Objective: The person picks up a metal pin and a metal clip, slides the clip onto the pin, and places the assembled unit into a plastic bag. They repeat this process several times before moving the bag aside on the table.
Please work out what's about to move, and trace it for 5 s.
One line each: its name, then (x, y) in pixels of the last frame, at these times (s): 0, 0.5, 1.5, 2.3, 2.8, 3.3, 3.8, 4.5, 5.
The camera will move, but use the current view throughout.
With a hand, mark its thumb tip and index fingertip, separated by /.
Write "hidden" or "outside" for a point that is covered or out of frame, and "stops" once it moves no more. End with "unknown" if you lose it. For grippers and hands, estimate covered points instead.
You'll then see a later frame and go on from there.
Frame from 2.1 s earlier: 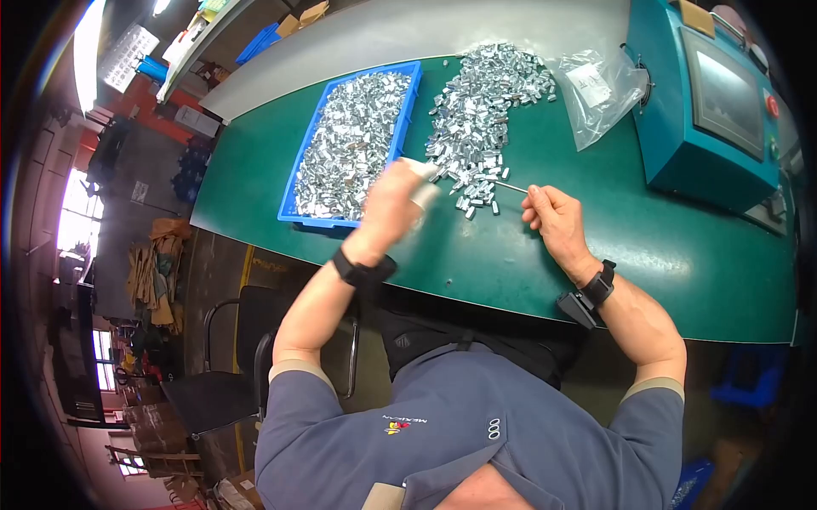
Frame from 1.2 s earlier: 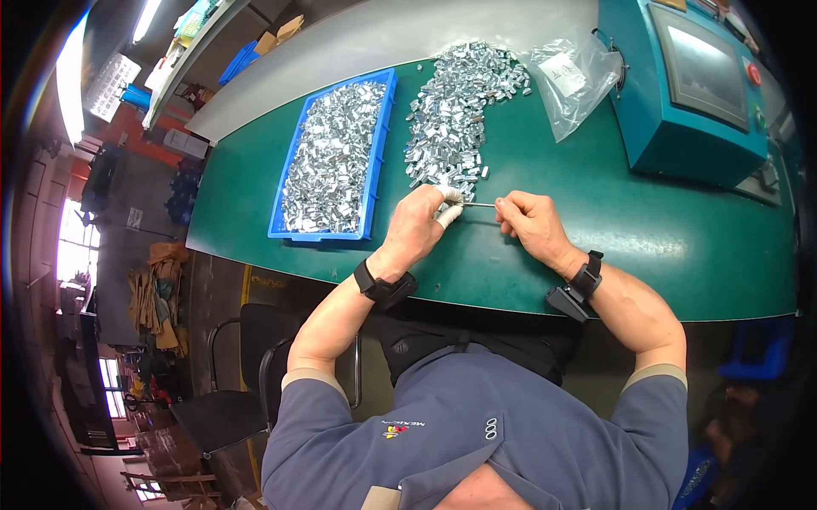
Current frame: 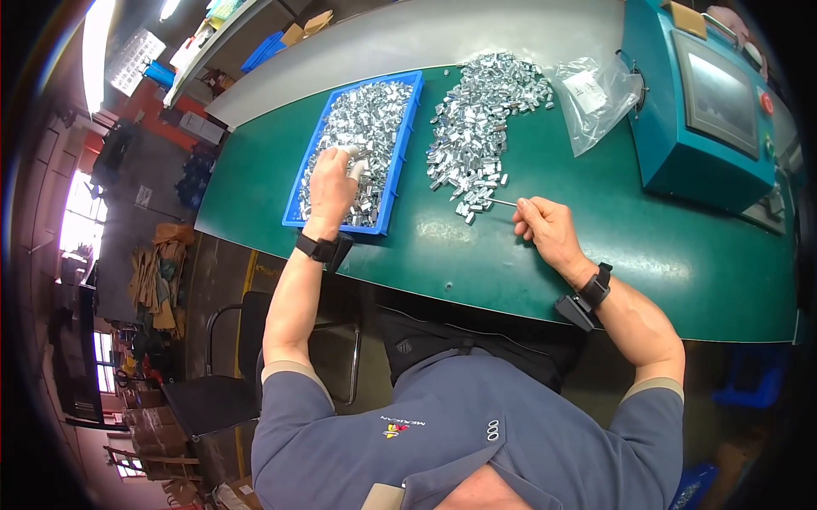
thin metal pin: (504, 203) (502, 209) (493, 224) (500, 234) (505, 204) (495, 215) (484, 226) (478, 231) (491, 223)
small metal clip: hidden hidden (477, 229) (498, 239) (435, 190) hidden hidden hidden hidden
left hand: (364, 164)/(362, 154) (441, 227)/(450, 208) (478, 238)/(476, 227) (493, 244)/(493, 234) (431, 199)/(430, 192) (437, 212)/(448, 193) (455, 234)/(459, 224) (464, 239)/(466, 230) (464, 241)/(467, 233)
right hand: (519, 200)/(514, 221) (515, 206)/(513, 225) (507, 219)/(505, 228) (504, 228)/(508, 235) (518, 203)/(520, 227) unknown

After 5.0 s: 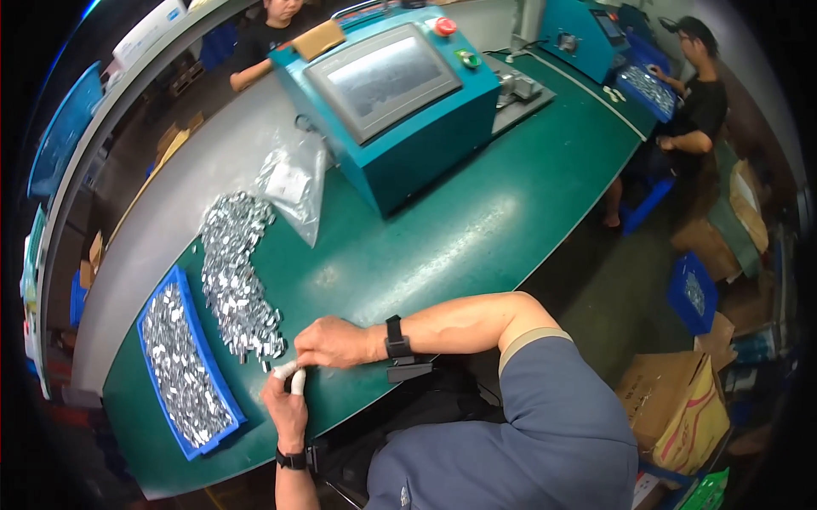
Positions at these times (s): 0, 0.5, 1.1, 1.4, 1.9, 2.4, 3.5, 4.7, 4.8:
thin metal pin: (304, 346) (308, 333) (299, 336) (306, 340) (309, 341) (300, 319) (300, 347) (308, 339) (304, 333)
small metal clip: hidden (273, 356) (279, 355) (292, 352) (299, 350) hidden hidden hidden hidden
small metal clip: hidden hidden hidden hidden hidden hidden (290, 355) (298, 348) (272, 347)
left hand: (301, 371)/(298, 364) (250, 366)/(244, 361) (284, 360)/(277, 353) (296, 354)/(291, 348) (306, 353)/(299, 346) (214, 351)/(211, 348) (285, 354)/(282, 347) (292, 353)/(289, 344) (270, 354)/(266, 346)
right hand: (302, 360)/(310, 356) (309, 317)/(332, 331) (310, 326)/(318, 330) (312, 331)/(322, 335) (308, 335)/(329, 345) (308, 312)/(320, 321) (311, 340)/(319, 341) (312, 329)/(330, 339) (311, 323)/(329, 335)

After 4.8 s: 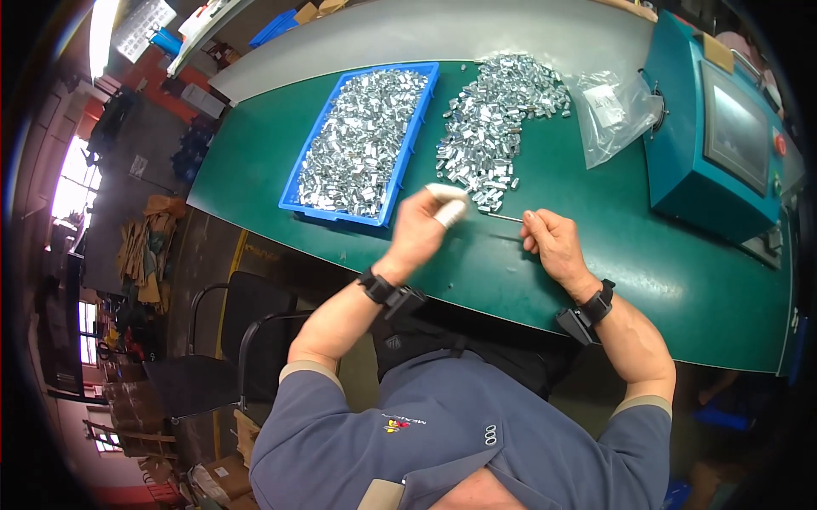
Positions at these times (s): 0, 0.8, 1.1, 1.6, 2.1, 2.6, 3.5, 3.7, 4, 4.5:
thin metal pin: (506, 217) (500, 214) (500, 214) (502, 222) (504, 223) (509, 223) (503, 230) (502, 231) (500, 233) (505, 214)
small metal clip: hidden (454, 187) (480, 211) (485, 221) (492, 222) (496, 222) (492, 229) (491, 230) (490, 232) (496, 210)
left hand: (458, 204)/(461, 195) (449, 195)/(450, 185) (480, 215)/(481, 205) (482, 223)/(487, 214) (487, 224)/(490, 215) (491, 227)/(495, 215) (517, 239)/(507, 230) (505, 241)/(496, 234) (486, 232)/(482, 228) (493, 214)/(491, 208)
right hand: (523, 216)/(522, 238) (517, 215)/(515, 228) (518, 217)/(515, 225) (515, 218)/(516, 243) (518, 222)/(514, 232) (522, 223)/(522, 228) (515, 246)/(511, 239) (509, 249)/(507, 242) (507, 236)/(509, 233) (513, 214)/(511, 223)

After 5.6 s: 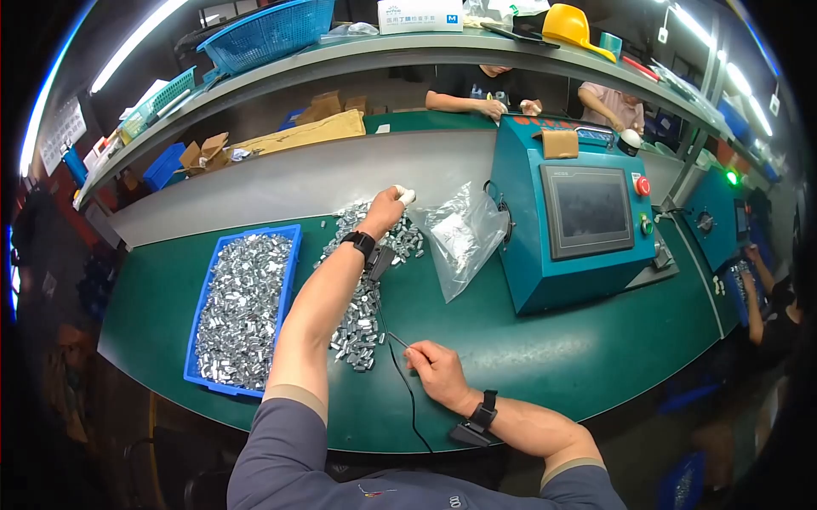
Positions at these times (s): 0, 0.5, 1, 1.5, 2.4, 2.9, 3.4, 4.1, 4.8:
thin metal pin: (398, 340) (453, 314) (523, 274) (508, 271) (502, 286) (502, 273) (466, 311) (429, 346) (433, 343)
large clear plastic bag with label: (461, 238) (467, 270) (476, 300) (488, 308) (478, 339) (475, 334) (475, 230) (475, 220) (465, 221)
left hand: (415, 196)/(411, 200) (449, 225)/(447, 228) (465, 254)/(465, 257) (468, 274)/(465, 267) (457, 327)/(455, 298) (438, 321)/(443, 257) (421, 216)/(414, 215) (445, 204)/(441, 202) (413, 264)/(414, 252)
right hand: (412, 350)/(410, 353) (435, 331)/(431, 324) (495, 289)/(500, 266) (498, 287)/(497, 284) (497, 302)/(490, 302) (521, 285)/(497, 291) (518, 321)/(513, 310) (433, 369)/(423, 357) (432, 366)/(422, 356)

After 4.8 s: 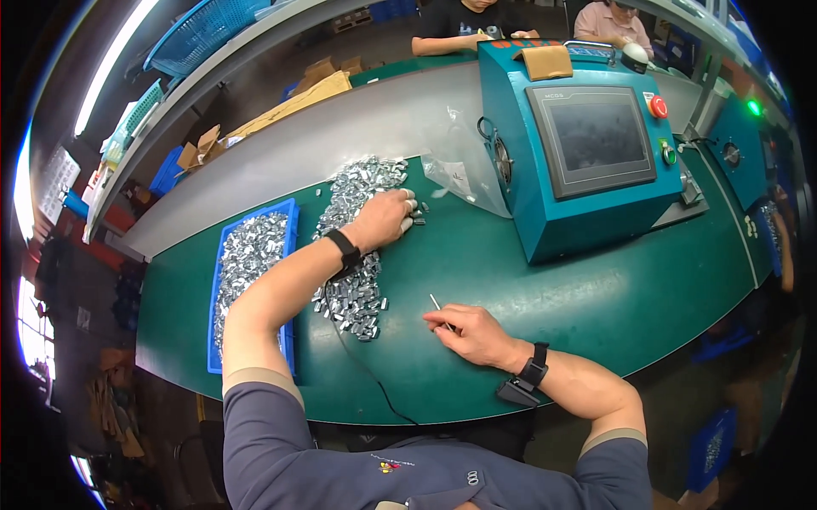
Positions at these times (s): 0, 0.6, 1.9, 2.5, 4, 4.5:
large clear plastic bag with label: (462, 166) (439, 217) (451, 246) (457, 226) (440, 254) (440, 254)
small clear plastic bag: (467, 164) (467, 164) (467, 164) (475, 162) (429, 181) (460, 158)
left hand: (412, 220)/(412, 206) (425, 180)/(415, 172) (433, 249)/(439, 217) (444, 175)/(452, 159) (400, 172)/(396, 169) (422, 140)/(434, 138)

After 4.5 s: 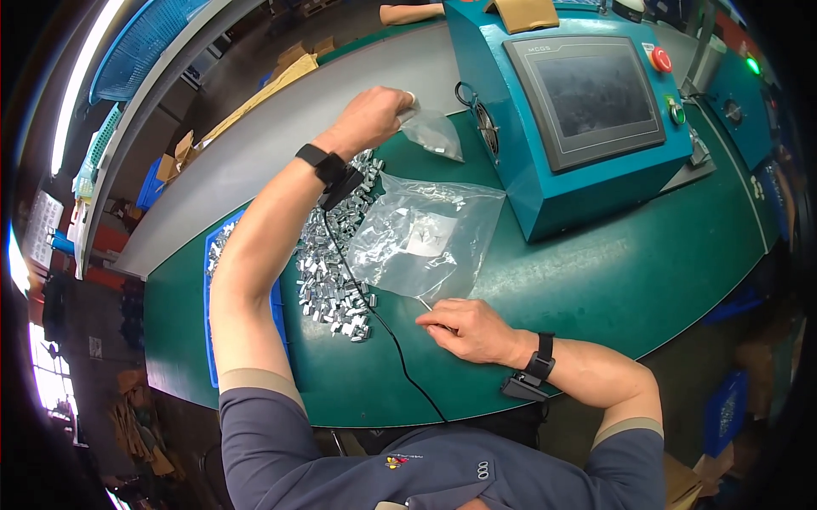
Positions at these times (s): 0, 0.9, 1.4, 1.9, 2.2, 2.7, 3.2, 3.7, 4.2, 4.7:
thin metal pin: (425, 305) (425, 308) (424, 308) (428, 310) (426, 309) (418, 309) (424, 313) (425, 304) (434, 290) hidden
large clear plastic bag with label: (428, 238) (428, 238) (428, 238) (425, 246) (415, 249) (455, 156) (468, 163) (463, 159) stops
small clear plastic bag: (433, 133) (451, 144) (442, 145) (442, 145) (442, 145) hidden hidden hidden hidden hidden
left hand: (391, 115)/(405, 111) (427, 131)/(425, 127) (420, 153)/(413, 147) (418, 209)/(412, 185) (394, 201)/(386, 196) (395, 111)/(401, 118) (439, 94)/(442, 109) (412, 223)/(414, 210) (388, 276)/(387, 266) (497, 233)/(495, 226)
right hand: (433, 330)/(421, 322) (432, 334)/(422, 326) (434, 331)/(423, 325) (433, 333)/(423, 325) (433, 333)/(424, 325) (432, 332)/(423, 327) (432, 336)/(426, 333) (434, 329)/(425, 324) (438, 316)/(428, 310) (438, 310)/(431, 305)

